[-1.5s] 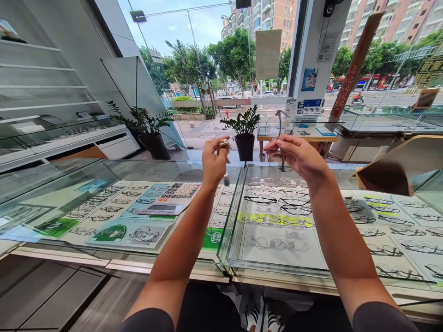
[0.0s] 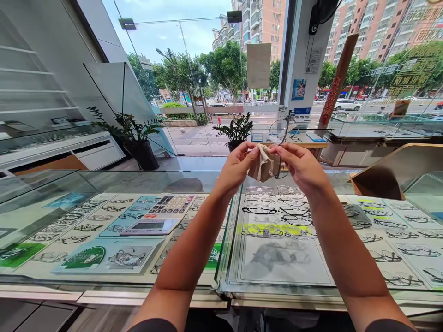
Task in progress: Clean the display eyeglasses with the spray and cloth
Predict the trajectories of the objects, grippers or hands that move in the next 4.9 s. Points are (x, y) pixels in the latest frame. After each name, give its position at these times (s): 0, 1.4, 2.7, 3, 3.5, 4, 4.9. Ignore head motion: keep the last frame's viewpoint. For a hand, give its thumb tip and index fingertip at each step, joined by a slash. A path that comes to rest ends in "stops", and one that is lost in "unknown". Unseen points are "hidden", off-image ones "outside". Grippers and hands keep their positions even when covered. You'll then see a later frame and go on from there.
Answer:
beige cleaning cloth: (264, 163) (270, 169) (262, 164) (266, 162) (257, 159) (253, 156) (255, 155)
thin metal-rimmed eyeglasses: (280, 144) (278, 143) (276, 145) (277, 143) (275, 149) (269, 165) (268, 172)
left hand: (263, 148)/(262, 152) (275, 158)/(275, 163) (264, 149)/(269, 152) (276, 160)/(274, 154) (253, 142)/(260, 156) (245, 137)/(254, 151) (259, 145)/(259, 156)
right hand: (276, 148)/(271, 151) (277, 145)/(271, 147) (270, 149)/(265, 149) (275, 146)/(271, 145) (275, 152)/(273, 156) (267, 167)/(266, 172) (264, 169)/(266, 177)

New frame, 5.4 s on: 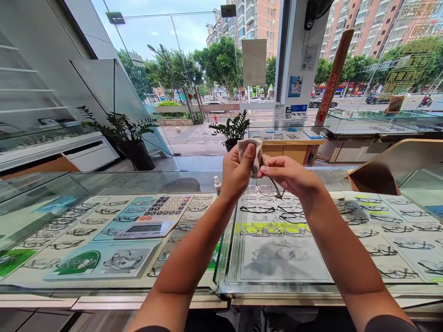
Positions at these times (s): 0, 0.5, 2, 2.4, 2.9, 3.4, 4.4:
beige cleaning cloth: (252, 156) (251, 155) (237, 159) (210, 151) (213, 151) stops
thin metal-rimmed eyeglasses: (267, 172) (265, 173) (275, 163) (261, 131) stops
left hand: (253, 145)/(257, 153) (259, 147)/(259, 147) (270, 174)/(261, 138) (250, 150)/(223, 121) (249, 148)/(226, 121) (247, 147)/(226, 124) (248, 146)/(231, 124)
right hand: (261, 170)/(261, 177) (261, 168)/(259, 174) (280, 161)/(283, 175) (283, 157)/(296, 120) (284, 149)/(298, 118) stops

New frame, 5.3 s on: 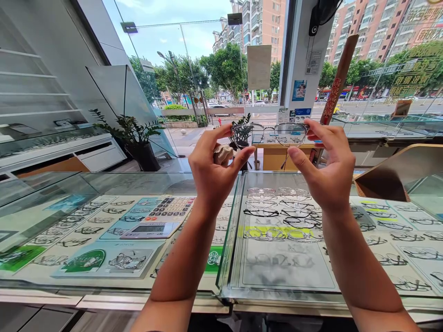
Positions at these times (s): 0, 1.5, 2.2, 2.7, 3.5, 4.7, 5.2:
beige cleaning cloth: (222, 155) (230, 154) (233, 155) (228, 158) (234, 160) stops
thin metal-rimmed eyeglasses: (269, 133) (273, 137) (273, 139) (266, 132) (274, 140) (271, 142) (271, 143)
left hand: (255, 149)/(236, 128) (260, 152)/(240, 128) (261, 152)/(242, 129) (257, 151)/(229, 126) (264, 154)/(236, 127) (263, 157)/(232, 135) (259, 152)/(232, 137)
right hand: (291, 149)/(301, 122) (286, 161)/(310, 118) (286, 162)/(309, 119) (296, 148)/(302, 121) (317, 134)/(310, 131) (314, 135)/(310, 135) (313, 135)/(310, 137)

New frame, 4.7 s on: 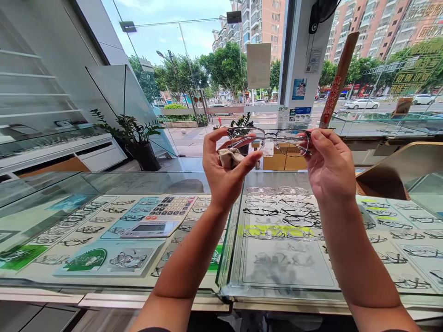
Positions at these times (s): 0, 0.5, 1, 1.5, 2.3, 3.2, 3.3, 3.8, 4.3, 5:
beige cleaning cloth: (230, 159) (230, 158) (237, 162) (256, 179) (240, 189) (244, 203) (243, 203) (239, 198) (244, 192) (251, 201)
thin metal-rimmed eyeglasses: (270, 141) (270, 141) (273, 136) (283, 144) hidden hidden hidden hidden hidden hidden
black-framed eyeglasses: (260, 211) (260, 211) (260, 211) (260, 211) (260, 211) (251, 212) (252, 212) (250, 206) (268, 175) (262, 194)
left hand: (261, 156)/(231, 134) (257, 151)/(231, 136) (252, 142)/(249, 141) (269, 146)/(275, 171) (245, 192)/(244, 193) (247, 212)/(244, 213) (248, 212)/(244, 212) (246, 205)/(243, 205) (260, 190)/(257, 193) (268, 203)/(265, 196)
right hand: (312, 134)/(309, 134) (311, 134)/(309, 136) (296, 146)/(295, 134) (280, 160)/(281, 159) (261, 214)/(263, 217) (265, 223)/(267, 228) (265, 223)/(268, 229) (261, 215)/(264, 219) (275, 186)/(275, 190) (265, 195)/(267, 201)

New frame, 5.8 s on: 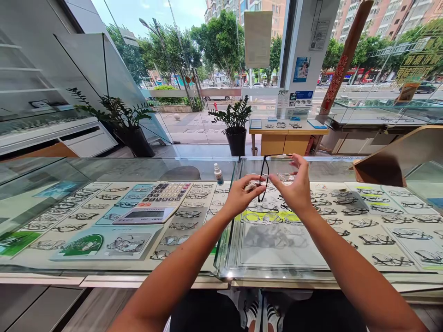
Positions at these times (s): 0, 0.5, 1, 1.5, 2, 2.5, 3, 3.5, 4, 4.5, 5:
beige cleaning cloth: (250, 187) (249, 187) (245, 183) (249, 187) (239, 177) (229, 187) (220, 195) stops
black-framed eyeglasses: (266, 177) (268, 176) (258, 170) (275, 179) (281, 174) (280, 174) (280, 173) (278, 174) (262, 186) (261, 188) (269, 182)
small spray bottle: (218, 174) (218, 174) (218, 174) (218, 174) (218, 174) (217, 173) (216, 173) (232, 173) (239, 184) (243, 187) (251, 189)
left hand: (266, 187)/(264, 181) (266, 187)/(263, 181) (261, 181)/(257, 175) (266, 189)/(257, 178) (247, 175)/(244, 176) (231, 175)/(226, 173) (223, 174)/(216, 171) (226, 161)/(237, 172) (243, 172)/(242, 194) (248, 175)/(243, 197) (262, 188)/(247, 204)
right hand: (272, 175)/(292, 154) (278, 180)/(282, 161) (274, 186)/(267, 172) (264, 182)/(260, 182) (270, 176)/(268, 178) (270, 176)/(267, 178) (272, 175)/(270, 177) (270, 177)/(268, 181) (259, 189)/(259, 195) (258, 192)/(260, 198) (268, 179)/(267, 185)

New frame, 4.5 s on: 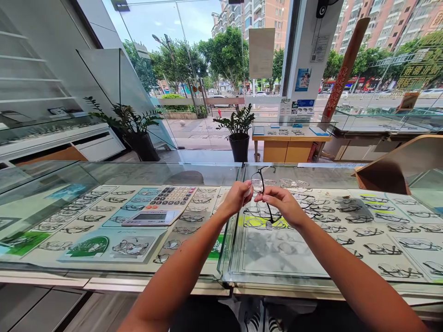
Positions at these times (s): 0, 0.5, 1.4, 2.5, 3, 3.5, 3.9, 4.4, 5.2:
beige cleaning cloth: (224, 200) (224, 200) (224, 200) (226, 194) (253, 190) (257, 193) (257, 190) (251, 192) (243, 195)
black-framed eyeglasses: (264, 193) (272, 187) (276, 182) (280, 181) (278, 180) (273, 186) (277, 183) (275, 186) (270, 185)
small spray bottle: (248, 191) (256, 193) (213, 169) (217, 177) (217, 177) (217, 177) (217, 177) hidden hidden
left hand: (252, 180)/(247, 202) (265, 192)/(250, 209) (219, 172)/(217, 168) (229, 188)/(232, 186) (254, 180)/(253, 176) (262, 196)/(260, 179) (251, 174)/(252, 179) unknown
right hand: (262, 197)/(263, 203) (271, 184)/(270, 190) (275, 180)/(273, 184) (277, 180)/(276, 184) (277, 180)/(273, 183) (270, 185)/(268, 188) (273, 182)/(272, 186) (274, 185)/(274, 192) (269, 187)/(265, 189)

